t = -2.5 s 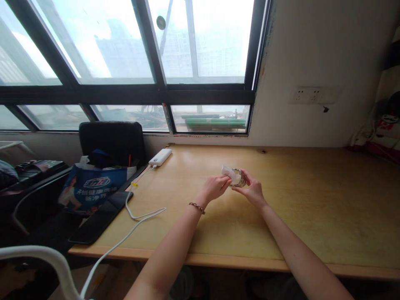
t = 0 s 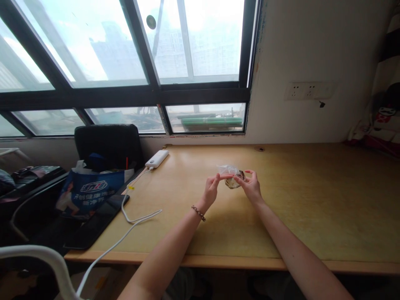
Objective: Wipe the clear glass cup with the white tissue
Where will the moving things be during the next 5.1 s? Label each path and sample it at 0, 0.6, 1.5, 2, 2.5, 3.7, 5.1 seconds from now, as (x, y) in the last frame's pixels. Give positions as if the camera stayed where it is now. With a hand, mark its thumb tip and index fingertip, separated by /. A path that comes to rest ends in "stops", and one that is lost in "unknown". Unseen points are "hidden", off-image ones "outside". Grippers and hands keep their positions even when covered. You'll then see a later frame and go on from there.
clear glass cup: (235, 179) (236, 175) (230, 172) (242, 170) (275, 162) (287, 165) (289, 166)
white tissue: (227, 170) (228, 167) (229, 177) (238, 191) (231, 186) (232, 182) (242, 191)
left hand: (220, 174)/(233, 176) (226, 173)/(230, 166) (227, 176)/(229, 176) (236, 190)/(239, 190) (227, 183)/(226, 181) (227, 179)/(229, 180) (235, 188)/(236, 187)
right hand: (236, 178)/(245, 172) (236, 180)/(244, 169) (233, 182)/(231, 172) (243, 178)/(243, 175) (274, 167)/(276, 167) (278, 167)/(279, 164) (249, 178)/(247, 176)

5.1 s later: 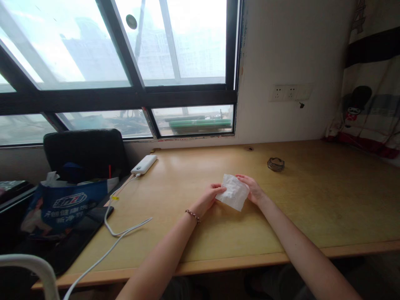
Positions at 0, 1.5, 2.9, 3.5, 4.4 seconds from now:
white tissue: (233, 192) (241, 187) (286, 188) stops
left hand: (227, 189)/(227, 188) (218, 193)/(225, 191) (225, 186)/(228, 184) (224, 184)/(226, 191) (222, 181)/(222, 191)
right hand: (239, 178)/(237, 176) (245, 185)/(243, 181) (227, 180)/(221, 187) stops

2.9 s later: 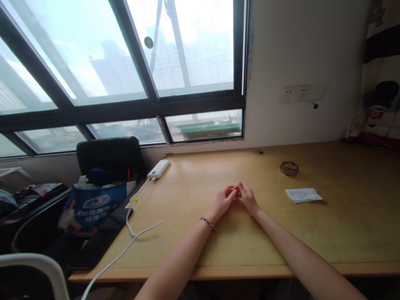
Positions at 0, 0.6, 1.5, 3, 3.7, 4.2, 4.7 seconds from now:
clear glass cup: (289, 168) (289, 168) (289, 168) (289, 168) (289, 168) (290, 167) (247, 162)
white tissue: (303, 195) (303, 195) (303, 195) (248, 182) (240, 189) (233, 196) (234, 198)
left hand: (237, 191)/(240, 190) (236, 189)/(237, 196) (233, 186)/(234, 196) (237, 189)/(238, 191) (296, 177)/(300, 176) (296, 179)/(296, 171) (248, 170)/(247, 166)

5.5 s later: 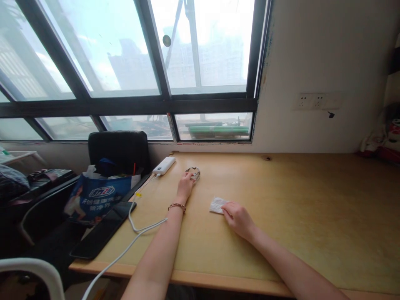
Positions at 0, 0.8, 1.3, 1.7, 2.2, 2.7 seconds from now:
white tissue: (219, 205) (218, 206) (213, 204) (213, 205) (179, 199) (181, 194)
left hand: (195, 179)/(195, 176) (191, 178)/(192, 169) (226, 204)/(228, 206) (205, 204)/(209, 193) (196, 210)/(195, 199) (195, 200)/(189, 191)
right hand: (225, 210)/(222, 213) (223, 216)/(219, 218) (231, 213)/(224, 217) (237, 203)/(233, 205) (239, 199)/(239, 207) (239, 198)/(240, 208)

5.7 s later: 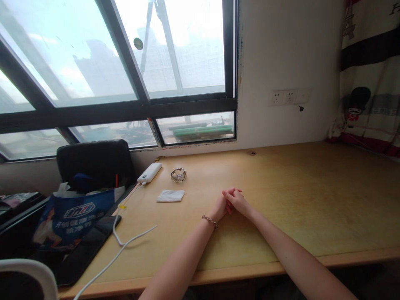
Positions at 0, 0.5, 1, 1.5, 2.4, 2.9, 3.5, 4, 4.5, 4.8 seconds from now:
left hand: (233, 189)/(241, 191) (233, 189)/(241, 192) (233, 189)/(241, 191) (233, 189)/(241, 190) (233, 189)/(241, 191) (233, 188)/(241, 191) (233, 188)/(241, 190) (233, 188)/(241, 190) (233, 188)/(240, 192) (215, 184)/(210, 177)
right hand: (223, 191)/(229, 204) (223, 191)/(229, 204) (223, 192)/(229, 204) (223, 191)/(229, 204) (223, 191)/(229, 205) (223, 191)/(229, 205) (223, 191)/(229, 205) (223, 191)/(229, 205) (224, 190)/(229, 205) (237, 178)/(235, 193)

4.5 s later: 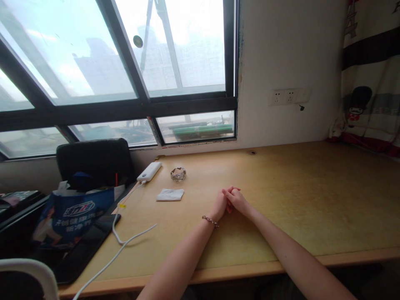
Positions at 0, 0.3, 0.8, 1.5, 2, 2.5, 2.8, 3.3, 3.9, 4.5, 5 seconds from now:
white tissue: (170, 195) (170, 195) (170, 195) (224, 183) (227, 184) (234, 181) (230, 183) (232, 184) (231, 186) stops
left hand: (232, 187)/(239, 191) (215, 183)/(210, 176) (208, 184)/(198, 178) (223, 192)/(223, 189) (221, 188)/(223, 192) (231, 188)/(233, 187) (223, 184)/(225, 183) (224, 186)/(226, 183) (224, 185)/(225, 184) (221, 183)/(225, 185) (226, 186)/(227, 184)
right hand: (224, 190)/(229, 204) (236, 177)/(235, 192) (236, 178)/(235, 191) (236, 178)/(235, 190) (236, 179)/(235, 191) (229, 186)/(229, 186) (232, 186)/(230, 186) (235, 181)/(234, 180) (235, 182)/(233, 182) (238, 178)/(236, 185) (232, 184)/(232, 183)

